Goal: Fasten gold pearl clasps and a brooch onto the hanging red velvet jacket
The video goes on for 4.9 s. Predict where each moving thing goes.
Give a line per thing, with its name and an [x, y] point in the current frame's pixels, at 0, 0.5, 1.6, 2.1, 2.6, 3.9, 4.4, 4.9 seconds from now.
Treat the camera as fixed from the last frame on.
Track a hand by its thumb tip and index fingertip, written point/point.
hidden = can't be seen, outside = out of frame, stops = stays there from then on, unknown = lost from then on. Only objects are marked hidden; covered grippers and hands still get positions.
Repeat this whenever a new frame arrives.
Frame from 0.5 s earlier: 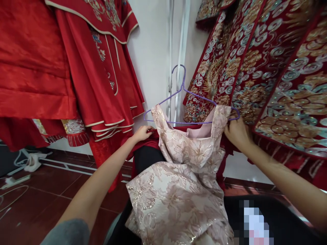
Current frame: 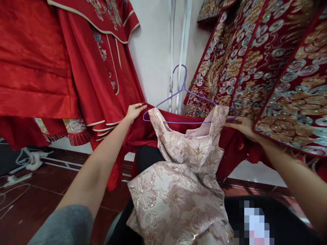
red velvet jacket with pearl clasps: [184, 124] [190, 116] [194, 142] [193, 138] [189, 138] stops
left hand: [148, 106]/[146, 105] [154, 101]/[152, 99] [168, 128]/[168, 116] [174, 126]/[171, 122] [174, 128]/[177, 125] [180, 126]/[179, 126] stops

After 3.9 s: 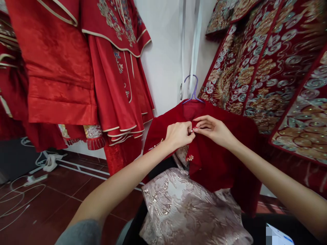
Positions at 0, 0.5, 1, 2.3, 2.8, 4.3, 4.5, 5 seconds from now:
left hand: [192, 134]/[191, 133] [191, 136]/[192, 137] [192, 135]/[192, 135] [172, 147]/[168, 142] [169, 145]/[168, 141] [159, 146]/[160, 155] [159, 153]/[162, 155] [165, 165]/[166, 164]
right hand: [195, 131]/[194, 122] [194, 133]/[195, 122] [195, 131]/[195, 122] [185, 152]/[180, 148] [174, 145]/[171, 144] [182, 163]/[181, 161] [180, 167]/[180, 164] [171, 164]/[169, 161]

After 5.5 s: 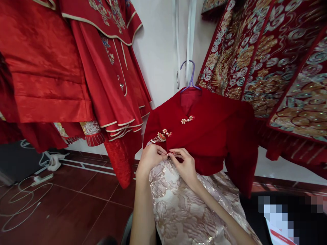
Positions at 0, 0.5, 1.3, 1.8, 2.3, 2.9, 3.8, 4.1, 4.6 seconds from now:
right hand: [172, 153]/[170, 152] [172, 154]/[170, 154] [177, 154]/[176, 152] [176, 157]/[176, 157] stops

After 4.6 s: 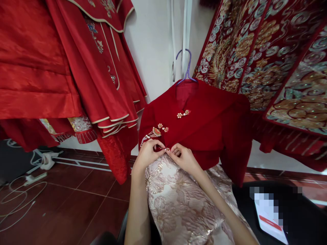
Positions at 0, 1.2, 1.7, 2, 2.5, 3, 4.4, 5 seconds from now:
pink floral brocade dress: [185, 191] [185, 191] [185, 191] [185, 191] [185, 191] [185, 191] hidden [189, 171]
red velvet jacket with pearl clasps: [195, 126] [197, 127] [201, 126] [202, 126] [200, 124] [199, 125] [146, 136] [146, 136]
left hand: [165, 150]/[165, 149] [167, 129]/[168, 127] [186, 116]/[186, 114] [189, 116]/[186, 115] [184, 113]/[185, 114] [173, 114]/[171, 113] unknown
right hand: [168, 152]/[171, 154] [181, 156]/[186, 157] [214, 157]/[222, 157] [232, 150]/[227, 146] [204, 132]/[205, 126] [170, 102]/[184, 98] unknown

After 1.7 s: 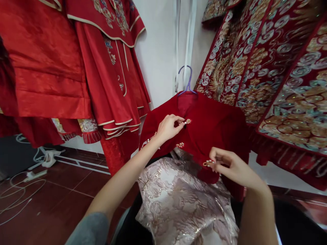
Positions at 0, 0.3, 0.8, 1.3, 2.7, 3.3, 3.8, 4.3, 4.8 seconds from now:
pink floral brocade dress: [185, 193] [185, 193] [185, 193] [185, 193] hidden [185, 177] [185, 176] [187, 182] [188, 182]
red velvet jacket with pearl clasps: [197, 135] [199, 135] [197, 133] [196, 134] [147, 140] stops
left hand: [185, 125]/[185, 122] [188, 125]/[186, 123] [184, 121]/[185, 122] [173, 121]/[172, 120] unknown
right hand: [209, 165]/[216, 165] [226, 160]/[222, 155] [200, 141]/[202, 135] [171, 110]/[184, 108] unknown

